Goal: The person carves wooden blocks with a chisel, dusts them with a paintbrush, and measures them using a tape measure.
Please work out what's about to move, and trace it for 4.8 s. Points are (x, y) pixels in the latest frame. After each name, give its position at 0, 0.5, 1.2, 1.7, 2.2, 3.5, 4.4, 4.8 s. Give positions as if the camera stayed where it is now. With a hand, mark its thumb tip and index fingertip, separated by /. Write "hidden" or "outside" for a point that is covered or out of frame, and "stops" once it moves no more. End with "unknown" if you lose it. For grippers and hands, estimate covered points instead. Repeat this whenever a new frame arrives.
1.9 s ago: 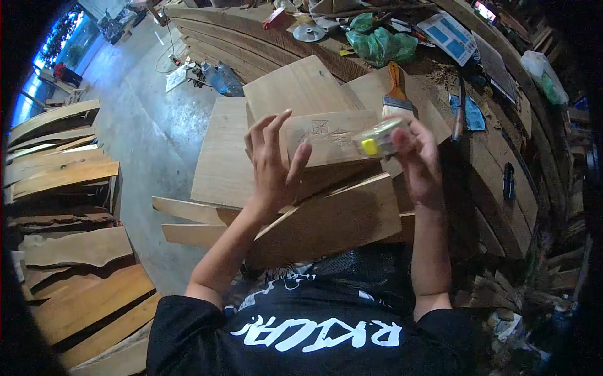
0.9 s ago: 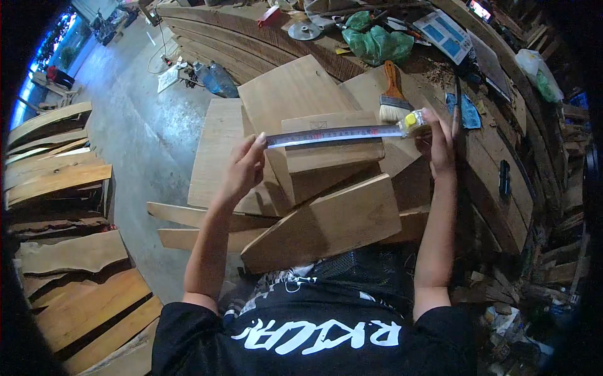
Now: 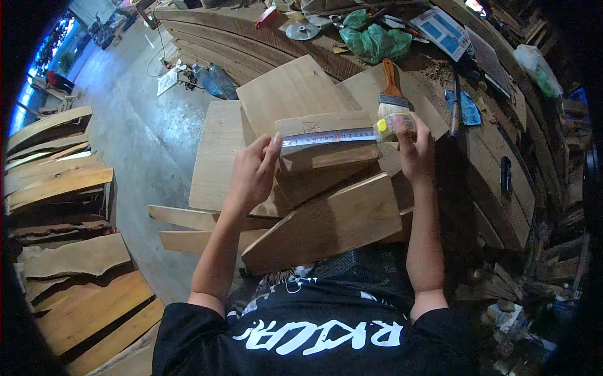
clear and yellow tape measure: (394, 127) (394, 128) (395, 129) (395, 129) (395, 130) (397, 135) (378, 146) (346, 160)
left hand: (276, 136)/(272, 155) (278, 140)/(274, 151) (279, 140)/(275, 149) (278, 140)/(275, 149) (278, 140)/(273, 150) (278, 140)/(269, 151) (312, 178)/(263, 102) (313, 185)/(262, 106)
right hand: (394, 115)/(395, 120) (394, 117)/(395, 121) (399, 120)/(395, 118) (401, 119)/(397, 117) (400, 121)/(402, 121) (408, 127)/(395, 120) (372, 154)/(382, 125) (333, 181)/(353, 140)

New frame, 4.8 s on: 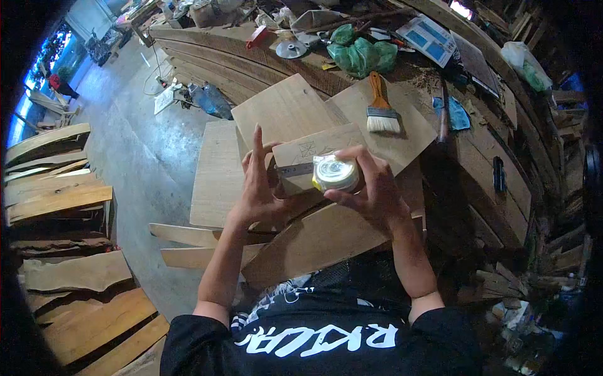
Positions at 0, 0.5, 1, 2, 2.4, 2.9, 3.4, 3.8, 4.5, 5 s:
clear and yellow tape measure: (334, 174) (323, 187) (335, 169) (368, 126) (346, 129) stops
carved wooden block: (315, 158) (305, 143) (292, 137) (301, 139) stops
left hand: (306, 200)/(255, 127) (297, 184)/(246, 128) (288, 169)/(257, 132) (263, 143)/(270, 160) (284, 149)/(277, 165) stops
right hand: (324, 195)/(341, 155) (314, 213)/(331, 166) (327, 182)/(341, 150) (369, 119)/(369, 121) (342, 125)/(351, 125) (345, 122)/(349, 123) (350, 122)/(344, 128) (352, 123)/(345, 129) (348, 126)/(349, 127) (337, 134)/(349, 116)

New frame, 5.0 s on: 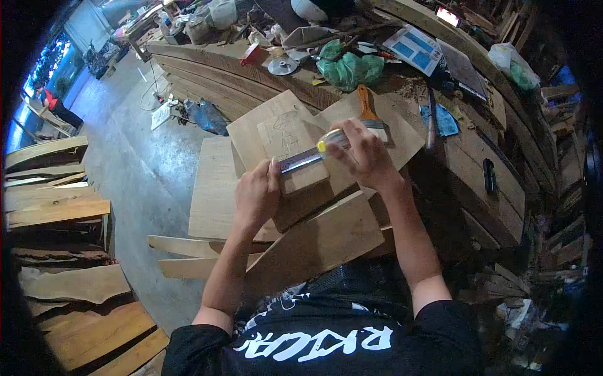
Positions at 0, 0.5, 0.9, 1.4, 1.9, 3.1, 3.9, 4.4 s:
clear and yellow tape measure: (334, 143) (336, 149) (331, 153) (324, 161) (330, 194) (309, 189) (230, 175) (241, 178)
carved wooden block: (291, 152) (291, 152) (291, 152) (291, 152) (293, 160) (304, 182) stops
left hand: (276, 159)/(271, 175) (276, 160)/(270, 177) (258, 154)/(259, 171) (245, 151)/(245, 161) (287, 143)/(265, 118) (325, 209)/(298, 163) (219, 166)/(230, 173) (232, 167)/(242, 171)
right hand: (325, 145)/(336, 129) (344, 156)/(339, 136) (344, 159)/(337, 140) (326, 175)/(330, 150) (321, 211)/(335, 181) (305, 184)/(308, 160) (372, 156)/(375, 172) (353, 157)/(360, 169)

